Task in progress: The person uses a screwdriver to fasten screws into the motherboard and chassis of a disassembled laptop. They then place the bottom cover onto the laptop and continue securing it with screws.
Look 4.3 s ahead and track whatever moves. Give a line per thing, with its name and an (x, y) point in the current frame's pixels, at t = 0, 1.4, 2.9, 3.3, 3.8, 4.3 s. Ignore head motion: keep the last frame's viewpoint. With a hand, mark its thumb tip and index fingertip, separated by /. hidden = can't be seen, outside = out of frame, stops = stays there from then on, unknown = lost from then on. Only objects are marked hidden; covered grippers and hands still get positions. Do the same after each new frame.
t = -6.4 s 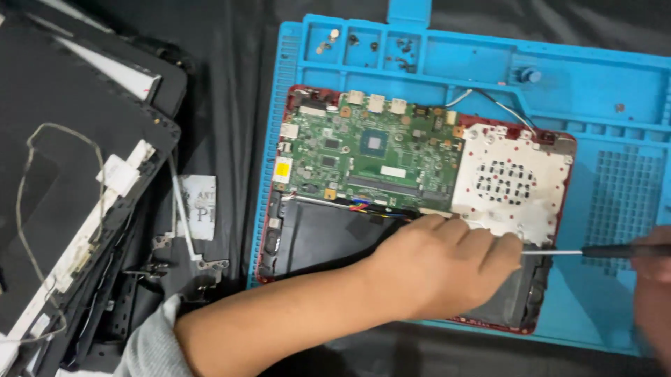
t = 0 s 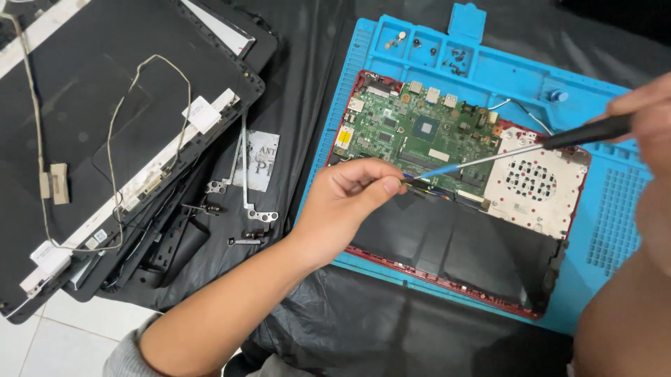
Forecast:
black and blue precision screwdriver: hidden (418, 5) outside outside (411, 6) (364, 25)
left hand: (393, 185)/(402, 180) (397, 197)/(381, 137) (395, 199)/(379, 138) stops

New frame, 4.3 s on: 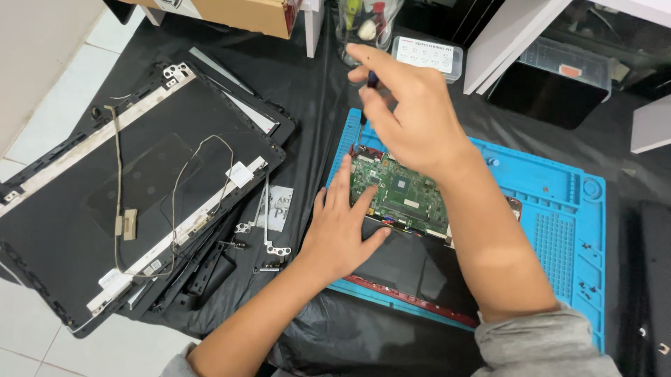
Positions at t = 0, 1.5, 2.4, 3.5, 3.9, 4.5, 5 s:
black and blue precision screwdriver: (365, 111) (371, 106) (365, 109) (352, 108) (398, 109) outside outside
left hand: (385, 232)/(371, 185) (345, 166)/(346, 155) (347, 162)/(347, 155) (350, 158)/(344, 158) (354, 154)/(343, 154) (485, 239)/(478, 223) (564, 271)/(565, 274)
right hand: (365, 96)/(357, 49) (377, 85)/(377, 46) (371, 90)/(366, 55) (353, 100)/(347, 57) (399, 112)/(405, 67) outside outside

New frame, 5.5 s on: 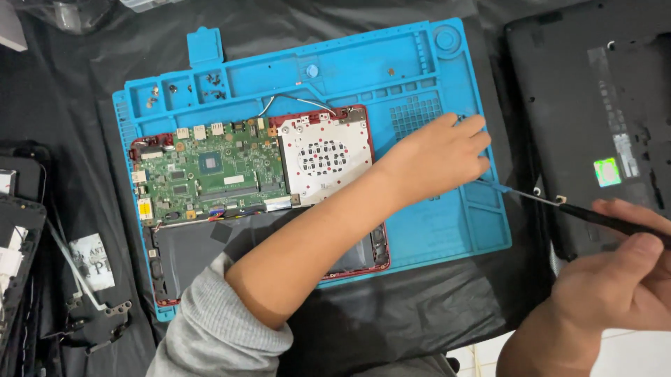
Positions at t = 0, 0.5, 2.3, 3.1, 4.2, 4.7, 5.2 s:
black and blue precision screwdriver: (579, 213) (593, 226) (224, 136) (99, 165) (48, 135) outside (20, 176)
left hand: (460, 167)/(460, 171) (460, 170)/(463, 168) (153, 229)/(165, 221) (147, 222)/(156, 211) (105, 241)/(81, 215) (154, 231)/(101, 199) (160, 229)/(106, 199)
right hand: (639, 246)/(622, 228) (661, 262)/(640, 243) (272, 65)/(264, 70) (69, 132)/(51, 27) (28, 101)/outside outside outside

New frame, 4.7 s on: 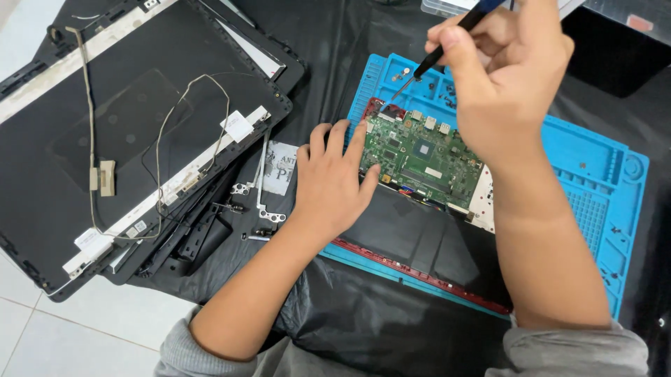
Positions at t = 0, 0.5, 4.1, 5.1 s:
black and blue precision screwdriver: (431, 60) (475, 88) (587, 134) (504, 119)
left hand: (375, 169)/(360, 123) (373, 170)/(360, 124) (405, 150)/(415, 152) (382, 155)/(394, 156)
right hand: (456, 31)/outside (501, 61)/(522, 56) outside/(635, 127) (593, 110)/(573, 118)

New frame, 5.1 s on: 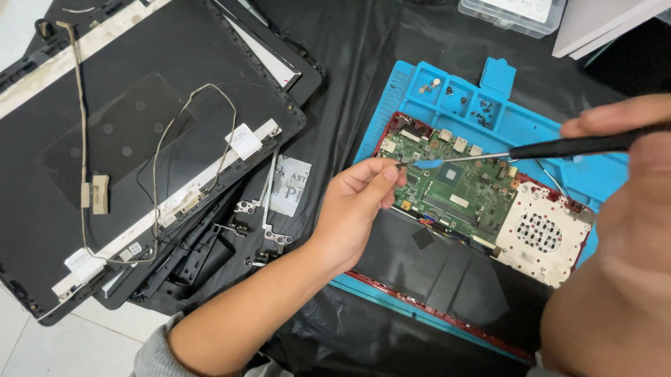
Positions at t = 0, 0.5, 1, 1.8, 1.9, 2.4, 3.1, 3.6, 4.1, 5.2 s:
black and blue precision screwdriver: (540, 150) (549, 140) (538, 132) (469, 83) (460, 80) (436, 83) (431, 86) (435, 85) (433, 84) (435, 69)
left hand: (392, 172)/(405, 174) (391, 171)/(405, 173) (389, 169)/(403, 172) (404, 200)/(380, 149) (405, 200)/(380, 147) (405, 203)/(379, 148) (404, 206)/(378, 147) (404, 207)/(380, 146) (405, 207)/(380, 147) (408, 207)/(385, 149)
right hand: (658, 156)/(623, 157) outside/(617, 136) (650, 121)/(605, 130) (519, 84)/(555, 20) (505, 77)/(535, 20) (471, 54)/(476, 3) (417, 50)/outside (455, 61)/(485, 20) (454, 60)/(471, 16) (449, 47)/(437, 44)

